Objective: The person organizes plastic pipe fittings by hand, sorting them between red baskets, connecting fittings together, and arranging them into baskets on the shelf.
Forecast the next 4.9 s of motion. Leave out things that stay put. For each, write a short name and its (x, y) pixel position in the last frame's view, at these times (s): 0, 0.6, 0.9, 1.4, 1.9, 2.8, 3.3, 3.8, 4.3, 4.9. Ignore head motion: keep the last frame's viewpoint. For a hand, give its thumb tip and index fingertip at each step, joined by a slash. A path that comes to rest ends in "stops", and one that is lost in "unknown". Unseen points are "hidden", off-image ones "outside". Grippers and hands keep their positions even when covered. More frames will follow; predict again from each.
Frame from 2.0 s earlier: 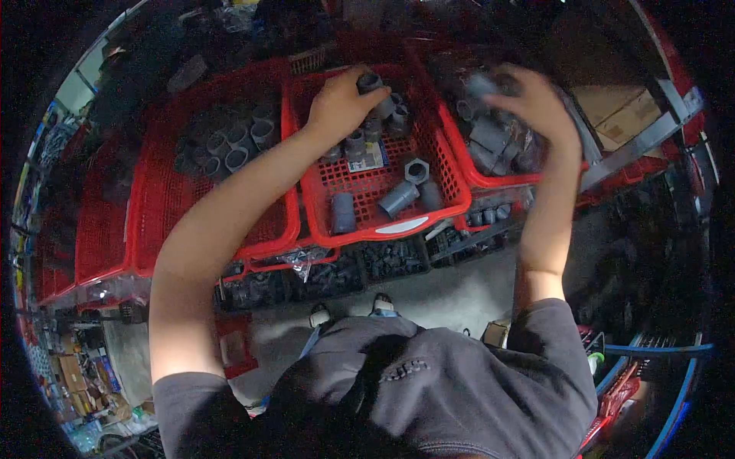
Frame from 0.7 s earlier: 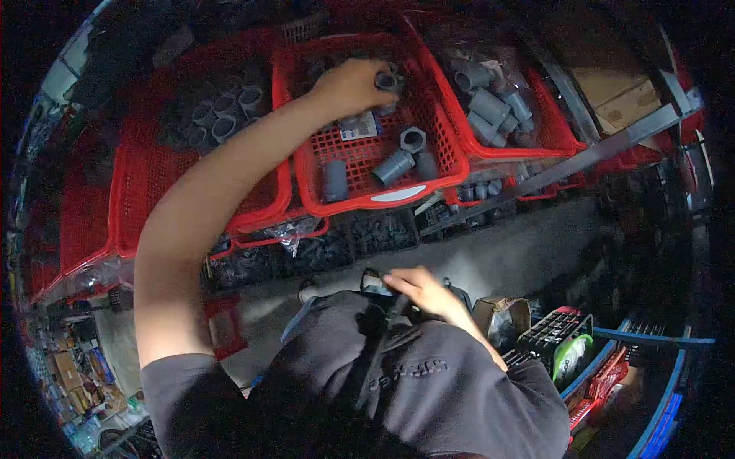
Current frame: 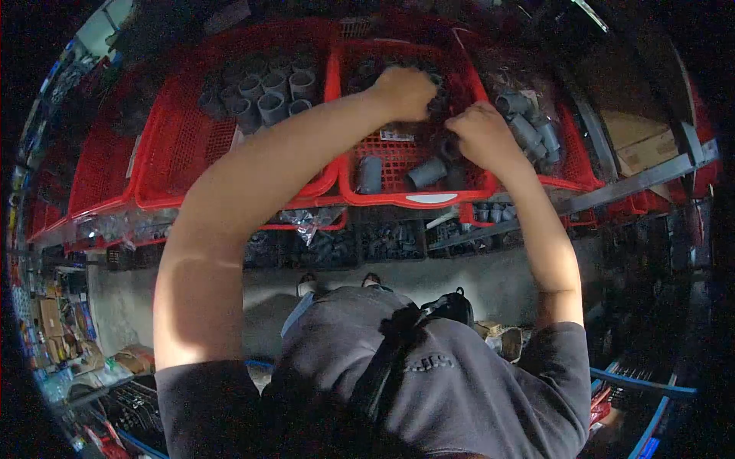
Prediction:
gray hex pipe adapter: (451, 147) (467, 97) (475, 95) (446, 115) stops
gray plastic pipe adapter: (426, 173) (426, 173) (426, 173) (426, 173) (426, 173) (479, 129) (463, 167) (419, 130) (386, 132) (386, 132)
gray plastic pipe adapter: (369, 174) (369, 174) (369, 174) (369, 174) (369, 174) (419, 140) (398, 149) (374, 128) (359, 139) (360, 131)
gray threaded pipe adapter: (456, 177) (456, 177) (456, 177) (456, 177) (456, 177) (456, 177) (456, 177) (456, 177) (456, 177) (441, 153)
left hand: (418, 106)/(417, 99) (456, 78)/(454, 74) (487, 73)/(480, 53) (405, 206)/(404, 181) (396, 212)/(399, 192) (410, 138)/(411, 121) (400, 175)/(415, 152) (374, 114)/(384, 102) (361, 115)/(369, 113) (432, 232)/(419, 203)
right hand: (463, 140)/(456, 129) (490, 106)/(490, 95) (499, 96)/(495, 71) (451, 124)/(441, 97) (446, 130)/(435, 100) (468, 144)/(484, 119) (456, 181)/(472, 150) (414, 148)/(413, 113) (411, 126)/(404, 100) (447, 169)/(437, 148)

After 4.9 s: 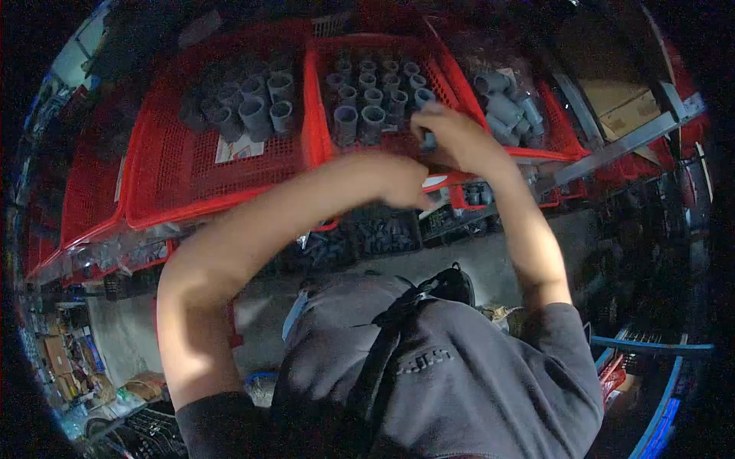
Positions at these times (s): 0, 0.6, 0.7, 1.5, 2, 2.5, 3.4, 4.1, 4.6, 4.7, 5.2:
gray threaded pipe adapter: (428, 138) (560, 141) (554, 137) (558, 164) (491, 198) (519, 62) (501, 23) (525, 87) (198, 337) (161, 374) (121, 418)
gray threaded pipe adapter: (491, 84) (491, 84) (491, 84) (491, 84) (491, 84) (496, 74) (506, 52) (552, 102) (244, 319) (192, 363) (126, 403)
blue-gray threaded pipe adapter: (532, 114) (532, 114) (532, 114) (532, 114) (532, 114) hidden hidden (544, 116) (298, 263) (231, 316) (128, 391)
wide gray threaded pipe adapter: (504, 110) (504, 110) (504, 110) (504, 110) (504, 110) hidden hidden (575, 122) (325, 236) (236, 295) (118, 376)
gray threaded pipe adapter: (501, 131) (501, 131) (501, 131) (501, 131) (501, 131) (497, 125) (517, 105) (600, 149) (390, 263) (282, 323) (126, 382)
left hand: (429, 216)/(412, 189) (442, 310)/(430, 292) (441, 368)/(432, 352) (388, 328)/(389, 323) (486, 215)/(482, 172) (512, 81)/(499, 60) (513, 45)/(502, 28) (538, 85)/(520, 73) (231, 331)/(214, 278) (194, 367)/(175, 325) (126, 409)/(118, 395)
right hand: (436, 153)/(423, 133) (551, 135)/(562, 126) (547, 132)/(554, 120) (548, 167)/(567, 152) (497, 214)/(514, 181) (498, 135)/(504, 97) (511, 120)/(508, 85) (612, 150)/(593, 116) (443, 233)/(347, 197) (327, 293)/(245, 260) (115, 373)/(107, 358)

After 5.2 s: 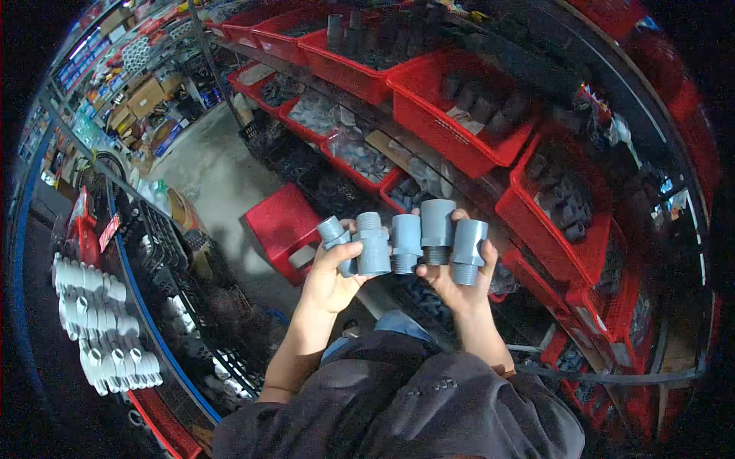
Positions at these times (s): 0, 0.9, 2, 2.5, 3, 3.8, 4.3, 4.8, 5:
gray threaded pipe adapter: (336, 241) hidden hidden hidden hidden hidden (421, 84) stops
gray threaded pipe adapter: (371, 243) hidden hidden hidden hidden hidden (448, 112) stops
blue-gray threaded pipe adapter: (405, 243) hidden hidden hidden hidden hidden (481, 135) stops
wide gray threaded pipe adapter: (436, 229) hidden hidden hidden hidden hidden (456, 117) stops
gray threaded pipe adapter: (467, 250) (475, 95) hidden hidden hidden hidden (463, 123) stops
left hand: (356, 244)/(353, 224) (460, 114)/(464, 109) (453, 115)/(455, 114) (304, 130)/(307, 138) (318, 165)/(336, 169) (338, 158)/(343, 165) (314, 119)/(330, 126) (304, 73)/(320, 85) (351, 37)/(359, 48)
right hand: (493, 239)/(456, 211) (465, 101)/(478, 95) (467, 130)/(468, 125) (386, 84)/(386, 84) (368, 100)/(366, 99) (386, 123)/(385, 116) (400, 134)/(405, 131) (413, 132)/(421, 130) (446, 117)/(455, 115)

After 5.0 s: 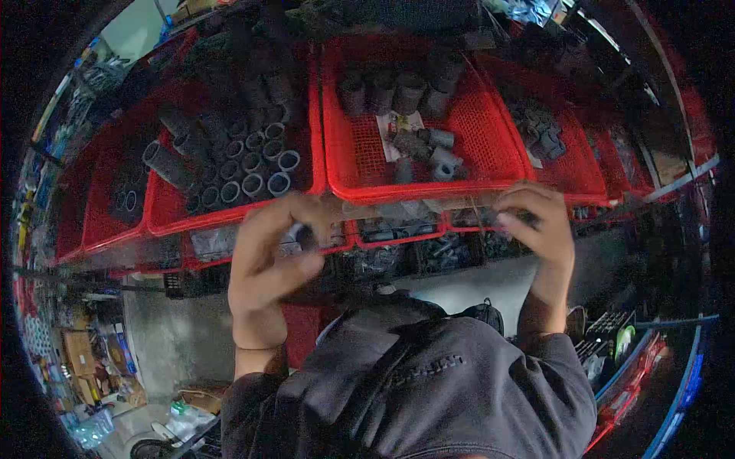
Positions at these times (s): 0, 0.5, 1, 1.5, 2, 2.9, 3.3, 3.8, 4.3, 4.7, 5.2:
blue-gray threaded pipe adapter: (441, 138) (441, 138) (441, 138) (441, 138) (441, 138) (441, 138) (457, 129) (483, 115) (580, 134) (567, 134) (542, 115)
wide gray threaded pipe adapter: (411, 145) (411, 145) (411, 145) (411, 145) (411, 145) (411, 145) (420, 138) (416, 164) (415, 143) (425, 71) (387, 44)
left hand: (318, 270)/(323, 247) (172, 412)/(174, 408) outside outside outside (406, 154)/(401, 127) (405, 158)/(399, 144) (407, 178)/(408, 157) (414, 159)/(409, 140) (432, 84)/(436, 56) (396, 62)/(392, 30)
right hand: (498, 226)/(500, 211) (366, 315)/(353, 313) (308, 336)/(294, 341) (314, 336)/(305, 336) (307, 351)/(302, 349) (500, 183)/(501, 164) (432, 143)/(421, 131) (496, 131)/(488, 101) (599, 148)/(597, 116) (581, 143)/(581, 119) (554, 125)/(551, 93)

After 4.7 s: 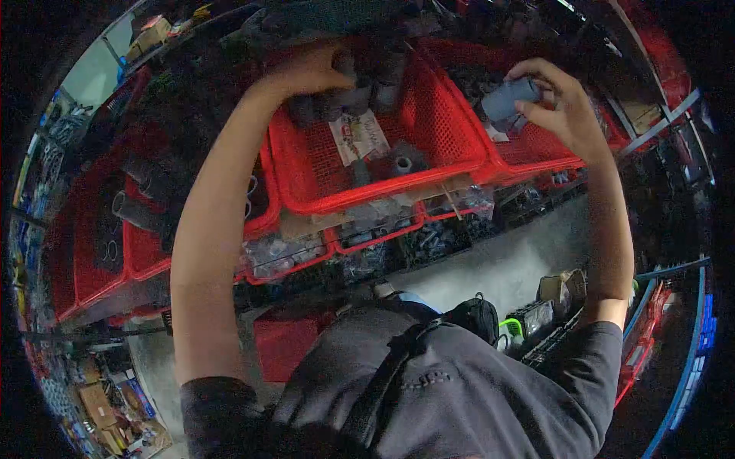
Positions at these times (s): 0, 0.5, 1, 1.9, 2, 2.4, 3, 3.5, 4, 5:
blue-gray threaded pipe adapter: (510, 100) (470, 87) (532, 102) (538, 117) (537, 117) (549, 126) (546, 124) (470, 98) hidden hidden
wide gray threaded pipe adapter: (345, 69) (294, 54) (365, 59) (478, 99) (476, 99) (476, 112) hidden hidden hidden hidden
left hand: (352, 81)/(354, 51) (304, 70)/(299, 37) (365, 79)/(360, 34) (474, 112)/(476, 89) (474, 111)/(477, 89) (472, 121)/(478, 100) (475, 115)/(476, 90) (421, 83)/(397, 70) (371, 134)/(348, 126) (371, 147)/(356, 153)
right hand: (522, 107)/(518, 79) (483, 94)/(474, 59) (538, 103)/(530, 73) (544, 127)/(538, 111) (543, 128)/(538, 112) (554, 134)/(550, 121) (552, 131)/(548, 115) (480, 107)/(467, 90) (464, 103)/(452, 96) (404, 147)/(378, 133)

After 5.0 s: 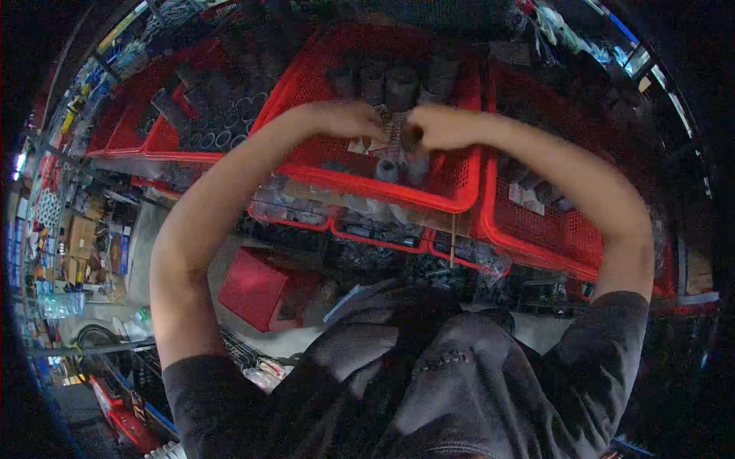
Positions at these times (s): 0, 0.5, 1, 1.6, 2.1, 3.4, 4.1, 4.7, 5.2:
gray threaded pipe adapter: (353, 166) (353, 166) (353, 166) (353, 166) (353, 166) (353, 166) hidden hidden (369, 144)
gray threaded pipe adapter: (387, 171) (387, 171) (387, 171) (387, 171) (387, 171) (387, 171) (377, 167) (483, 113) (573, 145)
gray threaded pipe adapter: (416, 161) (356, 99) (335, 32) hidden hidden hidden hidden hidden hidden
left hand: (385, 146)/(376, 147) (323, 154)/(316, 142) (303, 31)/(317, 26) (347, 86)/(352, 73) (338, 86)/(347, 73) (272, 319)/(283, 314) (331, 171)/(326, 165) (356, 183)/(366, 178) (364, 157)/(388, 141)
right hand: (418, 162)/(405, 138) (360, 113)/(344, 85) (356, 29)/(359, 13) (403, 114)/(405, 100) (397, 144)/(399, 132) (440, 304)/(431, 286) (388, 177)/(369, 163) (479, 138)/(475, 100) (565, 165)/(570, 130)

